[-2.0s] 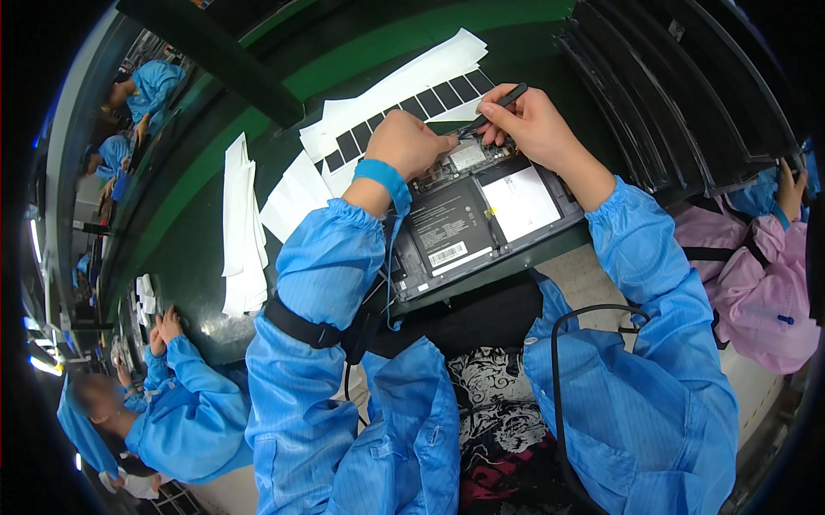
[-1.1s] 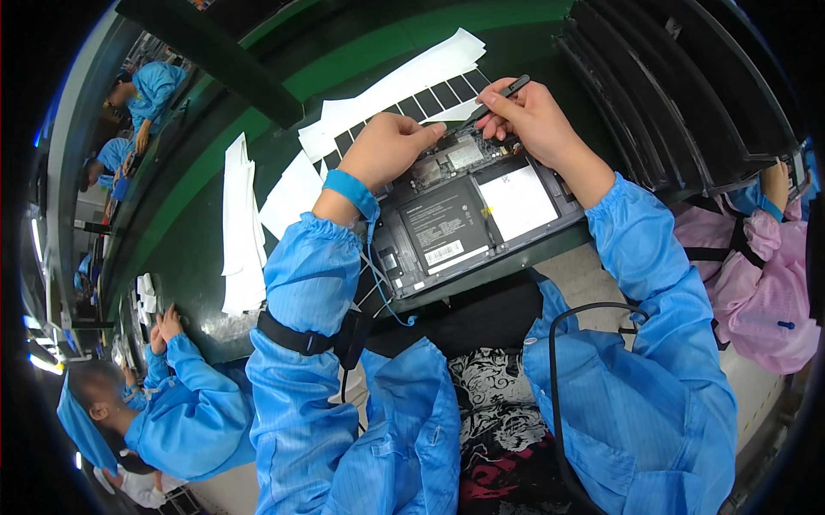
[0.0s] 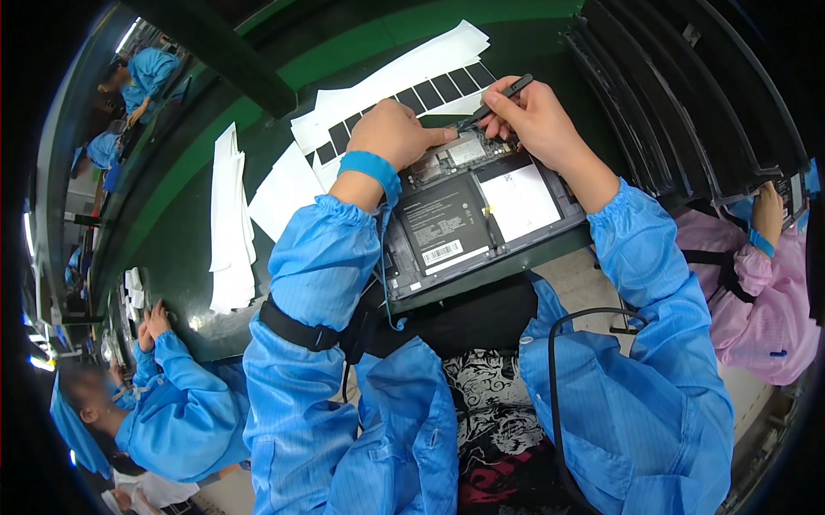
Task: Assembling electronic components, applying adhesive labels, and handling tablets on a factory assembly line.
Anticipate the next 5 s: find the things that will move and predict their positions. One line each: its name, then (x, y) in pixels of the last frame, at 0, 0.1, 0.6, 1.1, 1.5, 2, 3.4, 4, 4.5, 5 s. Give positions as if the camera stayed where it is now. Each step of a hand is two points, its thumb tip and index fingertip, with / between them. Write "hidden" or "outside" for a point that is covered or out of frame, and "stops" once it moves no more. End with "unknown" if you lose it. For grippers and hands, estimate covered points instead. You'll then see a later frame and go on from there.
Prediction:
open tablet with exposed battery: (480, 211) (480, 211) (480, 211) (480, 211) (480, 211) (475, 206) (217, 254) (160, 325) stops
black tweezers: (496, 102) (496, 102) (499, 94) (499, 98) (501, 93) (504, 91) (233, 212) hidden hidden hidden
left hand: (454, 138)/(416, 149) (452, 139)/(414, 145) (457, 139)/(413, 141) (466, 138)/(423, 140) (456, 115)/(417, 135) (458, 133)/(414, 136) (165, 282)/(156, 272) unknown
right hand: (485, 95)/(483, 105) (484, 95)/(480, 104) (491, 82)/(488, 96) (492, 83)/(486, 96) (495, 81)/(488, 93) (500, 76)/(494, 88) (223, 225)/(223, 215) unknown

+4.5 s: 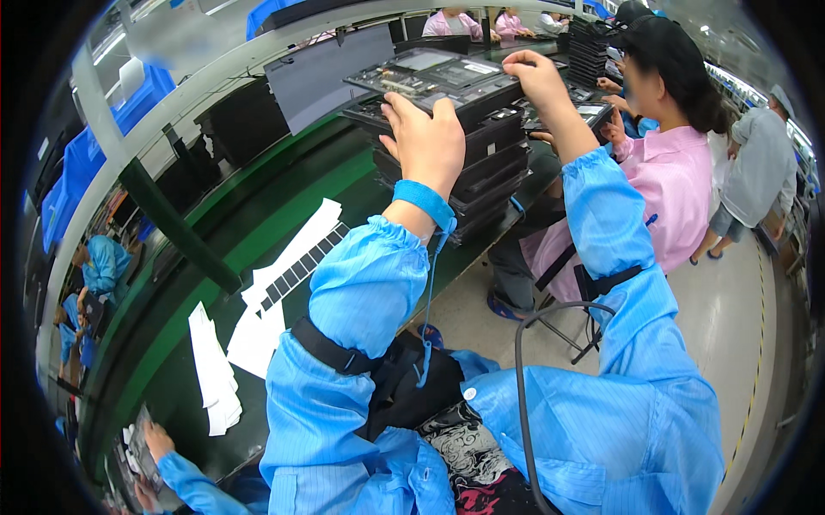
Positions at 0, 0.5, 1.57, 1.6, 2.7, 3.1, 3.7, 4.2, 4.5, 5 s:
open tablet with exposed battery: (438, 77) (320, 198) (333, 307) stops
black tweezers: hidden hidden (404, 230) (407, 229) (285, 326) (286, 323) (288, 324) (290, 326) (289, 328) (327, 256)
black adhesive label: hidden hidden (262, 362) (262, 362) (262, 362) (262, 362) (262, 362) (262, 362) (263, 368) (296, 295)
left hand: (441, 100)/(388, 98) (210, 227)/(191, 212) (328, 379)/(298, 357) (318, 380)/(292, 358) unknown
right hand: (507, 67)/(503, 64) (351, 115)/(350, 80) (399, 242)/(395, 229) (395, 235)/(391, 225) (280, 333)/(287, 333) (282, 332)/(290, 334) (283, 332)/(282, 330) (285, 334)/(284, 333) (284, 336)/(278, 333) (317, 256)/(321, 258)

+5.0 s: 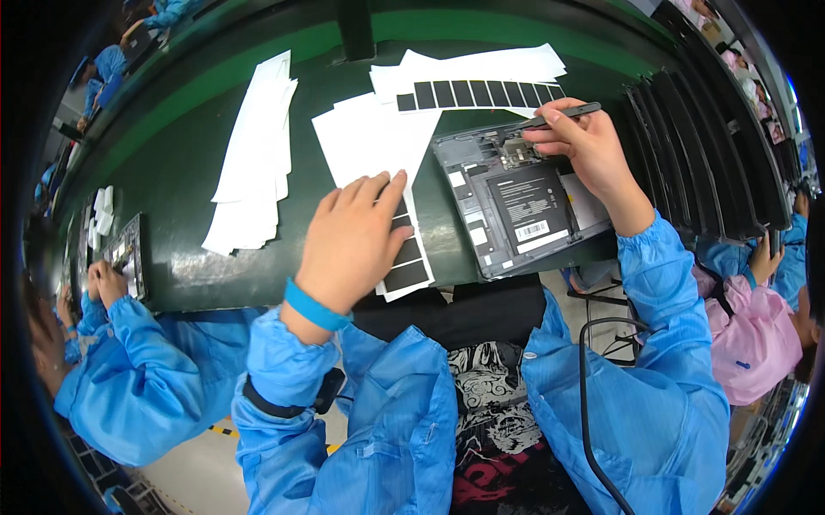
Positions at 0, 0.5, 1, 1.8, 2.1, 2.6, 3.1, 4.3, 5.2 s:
black tweezers: (557, 117) (547, 127) (549, 129) (551, 127) (550, 127) (557, 127) (420, 145) (565, 120) (625, 156)
black adhesive label: (382, 196) (382, 196) (382, 196) (382, 196) (382, 196) (382, 196) (382, 196) hidden (577, 146)
left hand: (402, 227)/(401, 177) (461, 150)/(454, 127) (473, 161)/(475, 134) (484, 182)/(495, 159) (491, 178)/(501, 142) (450, 170)/(452, 112) (383, 229)/(376, 186) (358, 221)/(363, 182) (464, 218)/(446, 161)
right hand: (549, 108)/(539, 110) (543, 121)/(530, 123) (543, 125)/(534, 127) (539, 122)/(530, 126) (540, 123)/(531, 125) (566, 107)/(549, 119) (409, 147)/(414, 156) (538, 111)/(523, 99) (628, 151)/(616, 146)

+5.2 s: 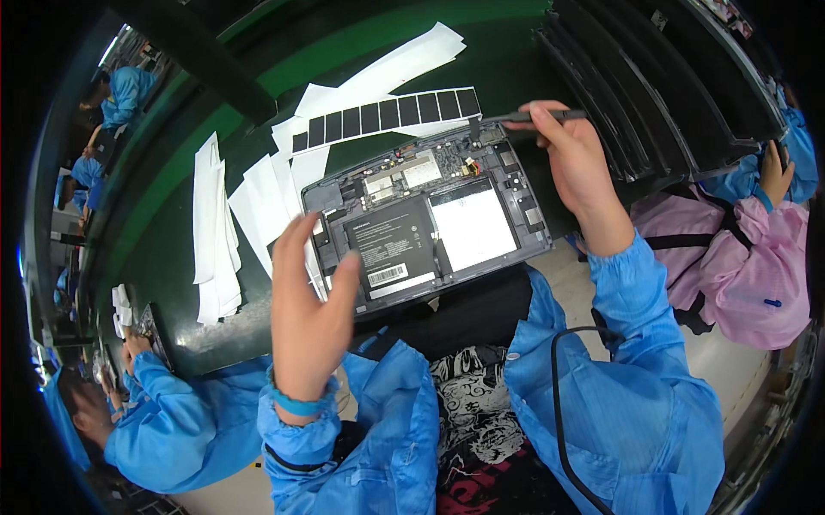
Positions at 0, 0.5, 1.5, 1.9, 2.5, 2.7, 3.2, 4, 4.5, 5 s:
black tweezers: (532, 117) (508, 119) (513, 128) (513, 128) (514, 128) (512, 130) (517, 123) (334, 100) (346, 106) (342, 109)
black adhesive label: (474, 129) (453, 145) (470, 149) (470, 150) (474, 147) (472, 151) hidden hidden hidden hidden
left hand: (340, 262)/(312, 217) (493, 207)/(469, 163) unknown
right hand: (531, 111)/(521, 110) (504, 111)/(503, 118) (505, 122)/(504, 128) (501, 126)/(504, 129) (497, 126)/(500, 131) (497, 128)/(501, 130) (503, 115)/(494, 116) (320, 106)/(325, 111) (333, 110)/(338, 114) (330, 112)/(330, 115)

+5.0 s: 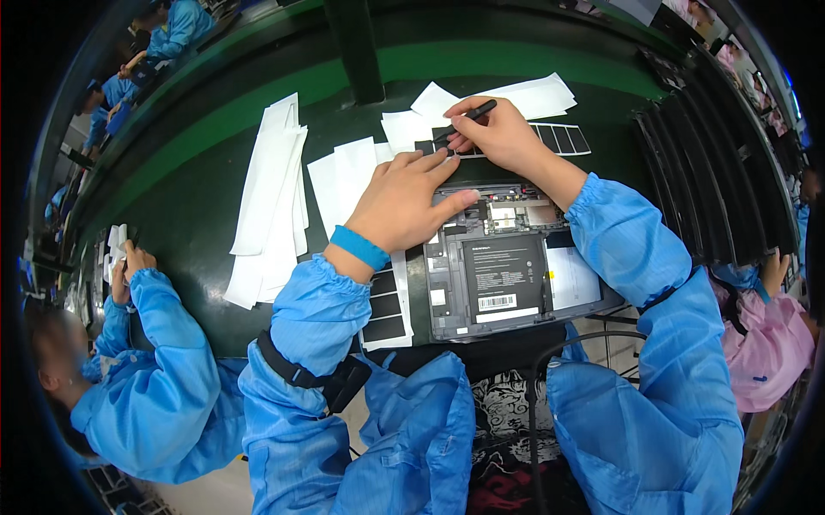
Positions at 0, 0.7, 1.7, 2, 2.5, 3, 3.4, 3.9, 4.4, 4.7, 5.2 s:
black tweezers: (465, 121) (467, 118) (587, 150) (588, 168) (579, 168) (579, 172) stops
black adhesive label: (441, 138) (443, 138) (540, 166) (546, 188) (545, 192) (545, 193) (549, 191) (549, 189) (548, 190) hidden hidden
left hand: (466, 197)/(451, 161) (474, 199)/(451, 159) (462, 164)/(447, 157) (525, 167)/(507, 188) (527, 184)/(505, 200) (524, 192)/(501, 203) (527, 192)/(495, 199) (526, 194)/(494, 199) (527, 194)/(495, 198) (522, 196)/(486, 203) (521, 196)/(487, 195)
right hand: (455, 119)/(449, 121) (459, 116)/(453, 118) (587, 135)/(571, 130) (584, 159)/(571, 154) (574, 162)/(568, 161) (573, 165)/(566, 164) (570, 173)/(565, 172) stops

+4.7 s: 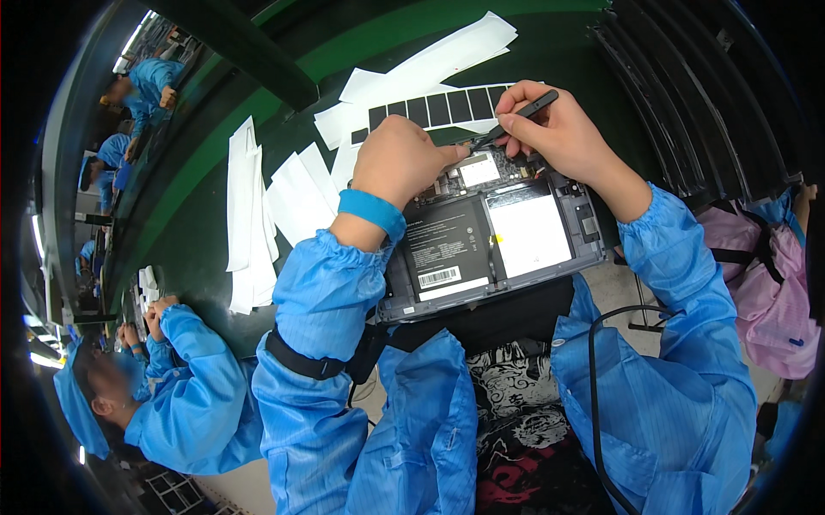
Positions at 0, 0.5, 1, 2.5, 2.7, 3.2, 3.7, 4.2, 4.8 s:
open tablet with exposed battery: (486, 232) (486, 232) (486, 232) (478, 226) (473, 223) (476, 231) (470, 231) (215, 286) (209, 269)
black tweezers: (517, 118) (514, 116) (521, 108) hidden (592, 191) (597, 192) (600, 191) hidden hidden
left hand: (464, 156)/(427, 173) (464, 157)/(429, 165) (463, 157)/(427, 169) (389, 272)/(345, 225) (402, 268)/(360, 230) (436, 229)/(398, 185) (414, 246)/(369, 202) (212, 289)/(187, 258) (189, 251)/(179, 249)
right hand: (501, 118)/(502, 120) (502, 112)/(505, 119) (514, 92)/(515, 104) (609, 166)/(595, 140) (579, 197)/(576, 161) (585, 195)/(579, 169) (590, 195)/(582, 169) (403, 152)/(373, 109) (236, 210)/(241, 176)

